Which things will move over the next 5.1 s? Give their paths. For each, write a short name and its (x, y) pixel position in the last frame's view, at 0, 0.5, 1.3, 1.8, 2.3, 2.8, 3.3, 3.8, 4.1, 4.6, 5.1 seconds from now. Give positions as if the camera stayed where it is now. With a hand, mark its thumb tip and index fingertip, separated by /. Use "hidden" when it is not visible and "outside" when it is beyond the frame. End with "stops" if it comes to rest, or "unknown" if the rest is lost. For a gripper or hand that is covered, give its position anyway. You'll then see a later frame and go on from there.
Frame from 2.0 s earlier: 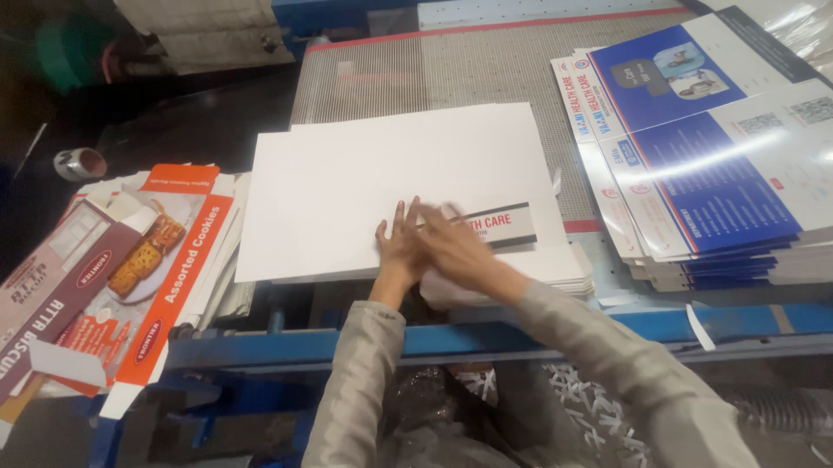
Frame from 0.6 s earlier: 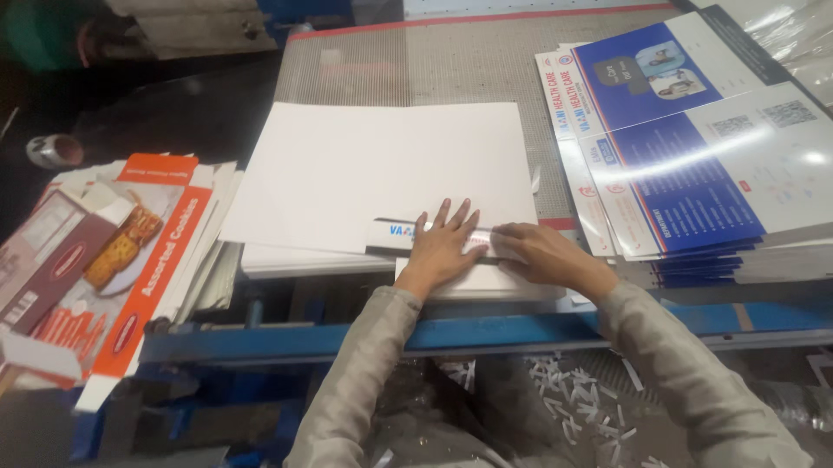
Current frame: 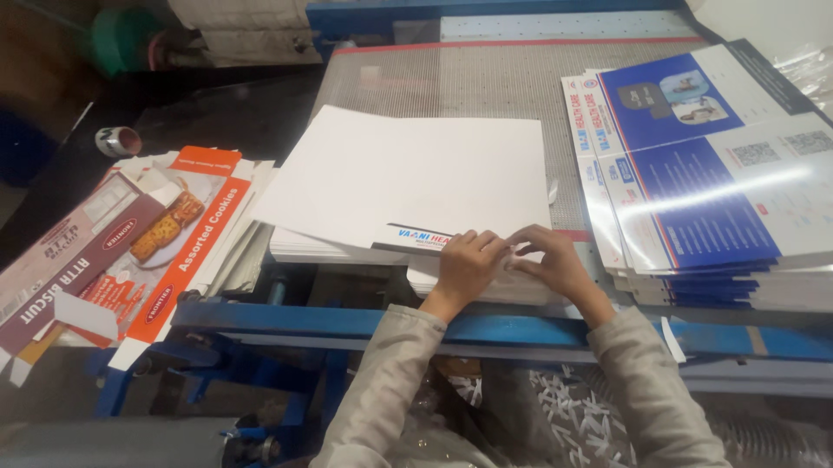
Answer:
blue and white Health Care folder: (407, 186) (407, 183) (420, 167) (559, 146) (716, 123) stops
blue and white Health Care folder: hidden hidden (436, 194) (436, 194) (436, 194) (437, 171) (423, 178) (449, 148) (455, 141) (456, 140) (448, 141)
left hand: (507, 250)/(504, 246) (514, 255)/(497, 262) (365, 206)/(338, 192) (393, 221)/(353, 187) (452, 248)/(430, 217) (524, 296)/(509, 248) (535, 267)/(520, 247) (502, 234)/(505, 218) stops
right hand: (513, 262)/(511, 246) (509, 266)/(519, 259) (544, 229)/(549, 231) unknown

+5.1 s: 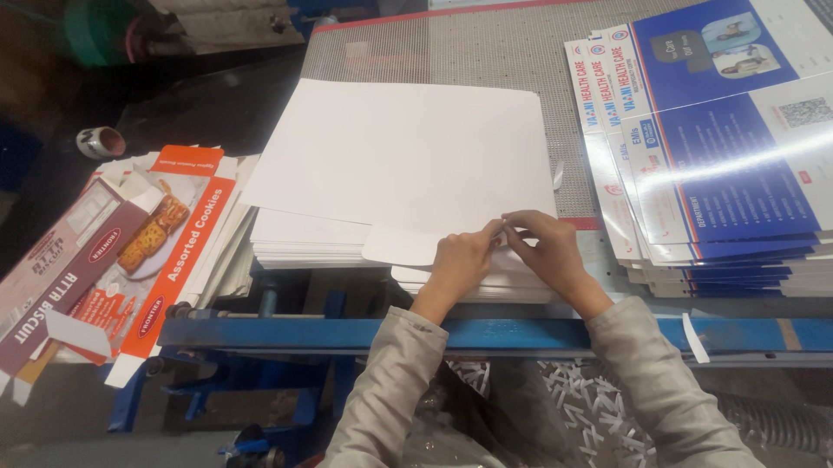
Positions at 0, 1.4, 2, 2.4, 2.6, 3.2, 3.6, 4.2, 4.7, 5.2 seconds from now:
blue and white Health Care folder: (405, 162) (383, 167) (388, 186) (383, 176) (385, 169) (401, 157) (418, 141) (414, 155) (428, 165) (426, 167)
left hand: (497, 240)/(502, 221) (496, 232)/(488, 219) (419, 219)/(403, 194) (452, 228)/(454, 201) (454, 230)/(456, 198) (453, 228)/(455, 199) (511, 235)/(499, 185) (505, 216)/(494, 184) (507, 272)/(502, 229) (500, 253)/(505, 241)
right hand: (508, 229)/(507, 218) (515, 225)/(516, 220) (538, 223)/(546, 222) (548, 229)/(545, 220) (493, 219)/(486, 196) (468, 188)/(475, 143) (474, 194)/(482, 154) (499, 192)/(501, 170) (517, 262)/(514, 239) (516, 259)/(517, 258)

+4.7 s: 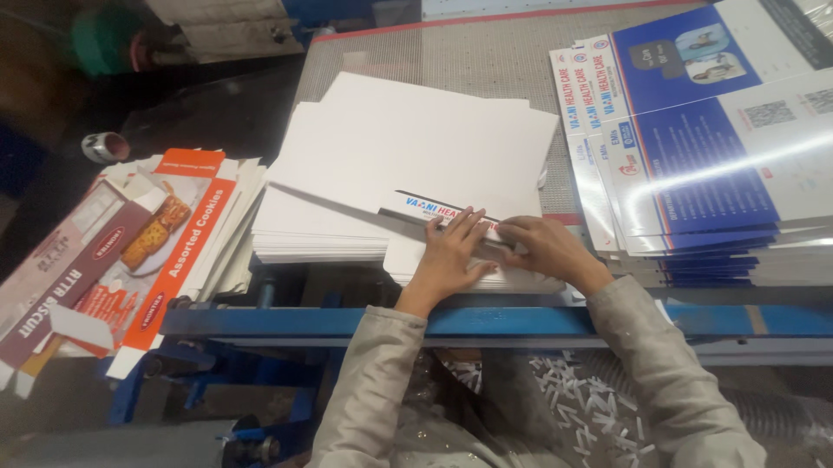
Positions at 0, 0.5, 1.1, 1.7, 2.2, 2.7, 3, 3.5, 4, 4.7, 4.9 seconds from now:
blue and white Health Care folder: (414, 160) (412, 161) (417, 164) (409, 160) (544, 132) (708, 98) stops
blue and white Health Care folder: hidden hidden hidden (394, 182) (394, 182) (394, 182) (394, 182) (384, 174) (382, 163) stops
left hand: (494, 263)/(487, 223) (486, 245)/(490, 234) (460, 262)/(458, 222) (392, 210)/(387, 211) (385, 212)/(333, 181) (447, 250)/(417, 200) (461, 272)/(444, 217) (499, 270)/(475, 237) (492, 216)/(494, 207) (495, 213)/(491, 215) (493, 211)/(495, 206)
right hand: (503, 254)/(500, 232) (501, 249)/(501, 248) (513, 248)/(513, 251) (517, 243)/(525, 244) unknown

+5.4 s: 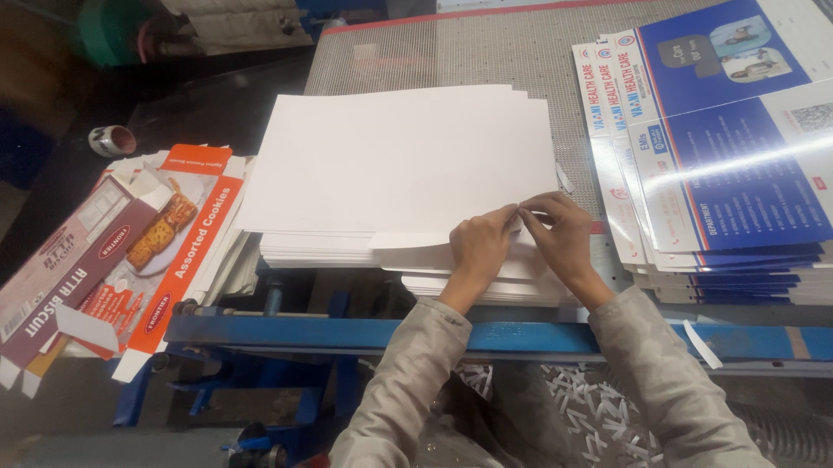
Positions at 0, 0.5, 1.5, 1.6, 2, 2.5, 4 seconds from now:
left hand: (512, 218)/(516, 210) (513, 213)/(513, 210) (504, 222)/(492, 212) (460, 222)/(439, 204) (429, 208)/(395, 178) (455, 219)/(458, 190) (419, 214)/(387, 187)
right hand: (522, 210)/(521, 203) (532, 210)/(539, 206) (521, 221)/(522, 212) (527, 221)/(528, 218) (526, 215)/(533, 219) (443, 218)/(435, 201) (507, 235)/(499, 215)

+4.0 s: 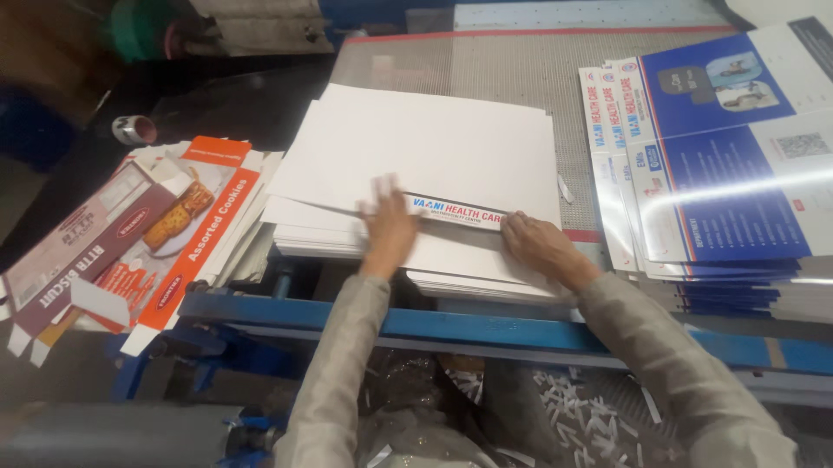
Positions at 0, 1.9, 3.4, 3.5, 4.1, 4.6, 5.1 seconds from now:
blue and white Health Care folder: (416, 159) hidden (739, 129) stops
blue and white Health Care folder: hidden (402, 181) (406, 181) (408, 178) (406, 179) (420, 164) (419, 164)
left hand: (426, 209)/(398, 182) (507, 293)/(480, 240) (519, 293)/(491, 243) (520, 294)/(491, 243) (521, 247)/(507, 244) (513, 243)/(513, 232) (510, 246)/(510, 240)

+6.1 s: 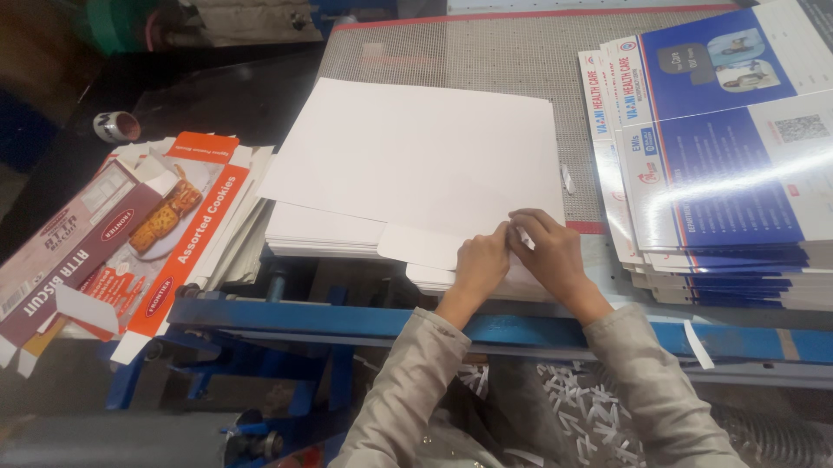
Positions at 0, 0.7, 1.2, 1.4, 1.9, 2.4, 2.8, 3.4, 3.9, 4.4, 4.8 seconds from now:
blue and white Health Care folder: (419, 159) (412, 164) (410, 163) (411, 164) (401, 179) (407, 173) (414, 165) (402, 172) (410, 165) stops
left hand: (508, 240)/(510, 228) (520, 230)/(511, 229) (506, 242)/(500, 231) (448, 228)/(428, 218) (482, 226)/(488, 204) (485, 236)/(488, 218) (484, 237)/(495, 227) (506, 248)/(490, 203) (519, 224)/(508, 226) (527, 224)/(515, 222) (526, 225)/(506, 236)
right hand: (511, 231)/(514, 222) (607, 296)/(604, 284) (528, 229)/(528, 228) (548, 225)/(553, 223) (549, 228)/(546, 223) (473, 205)/(471, 167) (480, 209)/(478, 171) (544, 230)/(531, 212) (529, 220)/(529, 218) (533, 221)/(528, 214) (516, 237)/(525, 232)

